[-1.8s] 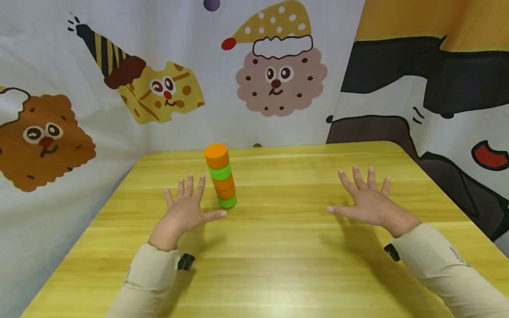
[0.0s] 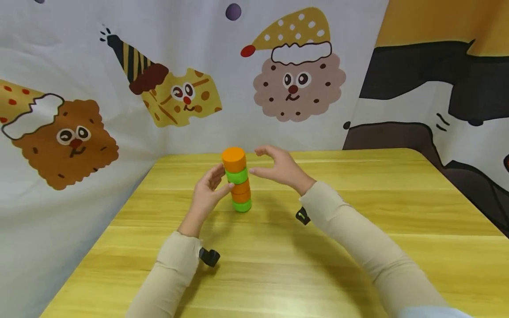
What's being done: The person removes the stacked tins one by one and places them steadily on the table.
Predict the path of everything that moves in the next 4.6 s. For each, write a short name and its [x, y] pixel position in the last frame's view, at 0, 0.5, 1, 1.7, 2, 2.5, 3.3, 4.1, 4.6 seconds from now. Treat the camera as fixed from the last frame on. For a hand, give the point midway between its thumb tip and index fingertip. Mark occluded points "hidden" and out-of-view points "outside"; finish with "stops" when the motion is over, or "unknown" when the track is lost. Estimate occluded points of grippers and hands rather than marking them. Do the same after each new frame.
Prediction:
orange round tin: [234, 159] [234, 159] [235, 159] [236, 157] [241, 149] [258, 152] [265, 189] [266, 199] [267, 200]
right hand: [253, 159] [238, 157] [234, 158] [236, 156] [241, 148] [260, 152] [266, 190] [267, 198] [268, 200]

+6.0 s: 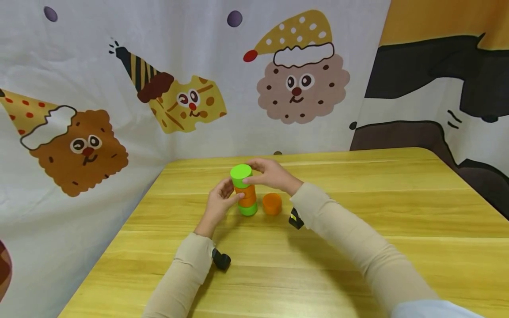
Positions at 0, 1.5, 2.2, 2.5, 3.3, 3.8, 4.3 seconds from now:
green round tin: [242, 176] [247, 172] [269, 176] [278, 180] [288, 185] [290, 189] [292, 195]
right hand: [243, 172] [247, 169] [269, 175] [278, 178] [289, 184] [291, 188] [293, 194]

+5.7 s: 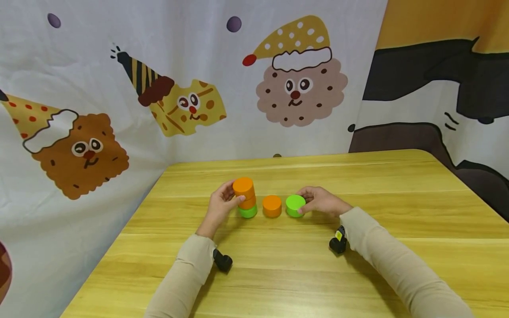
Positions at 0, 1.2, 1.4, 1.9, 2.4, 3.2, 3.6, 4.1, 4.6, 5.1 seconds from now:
orange round tin: [243, 188] [243, 188] [243, 188] [243, 188] [243, 188] [241, 189] [241, 189] [242, 188] [246, 186] [255, 184]
right hand: [298, 206] [273, 185] [265, 185] [252, 185] [247, 186] [243, 188] [242, 189] [242, 188] [247, 185] [256, 184]

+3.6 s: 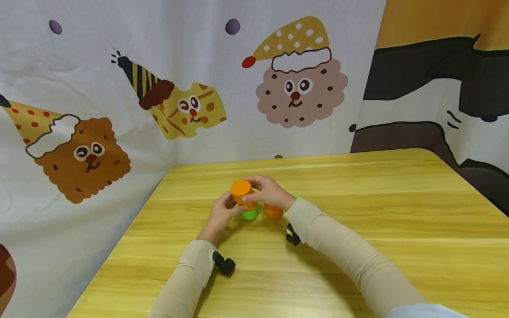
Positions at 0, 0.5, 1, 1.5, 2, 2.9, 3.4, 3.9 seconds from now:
orange round tin: [242, 191] [242, 190] [246, 187] [256, 186] [273, 184] [296, 185] [308, 187] [318, 186]
right hand: [242, 191] [242, 190] [247, 187] [257, 185] [274, 184] [298, 185] [309, 187] [319, 187]

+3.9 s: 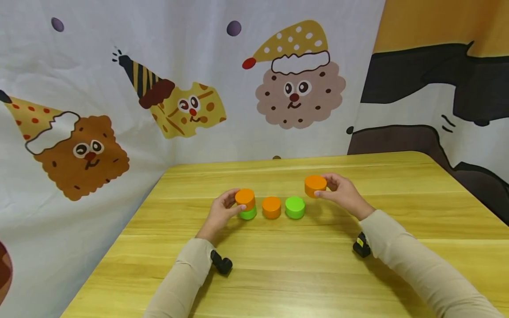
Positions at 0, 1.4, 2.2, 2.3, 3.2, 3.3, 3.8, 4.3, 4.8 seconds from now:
orange round tin: [316, 186] [318, 202] stops
right hand: [317, 187] [320, 202] [320, 205] [320, 206] [322, 202] [322, 198] [307, 191] [280, 187] [257, 194]

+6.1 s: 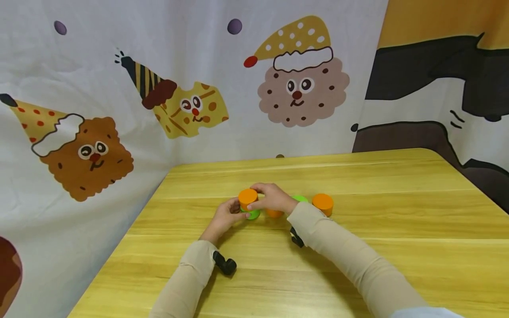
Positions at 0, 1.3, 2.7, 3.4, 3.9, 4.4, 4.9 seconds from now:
orange round tin: [248, 200] [252, 195] [288, 192] [306, 189] [317, 189] [330, 192] [340, 193]
right hand: [247, 200] [251, 196] [288, 191] [307, 188] [318, 188] [332, 190] [342, 191]

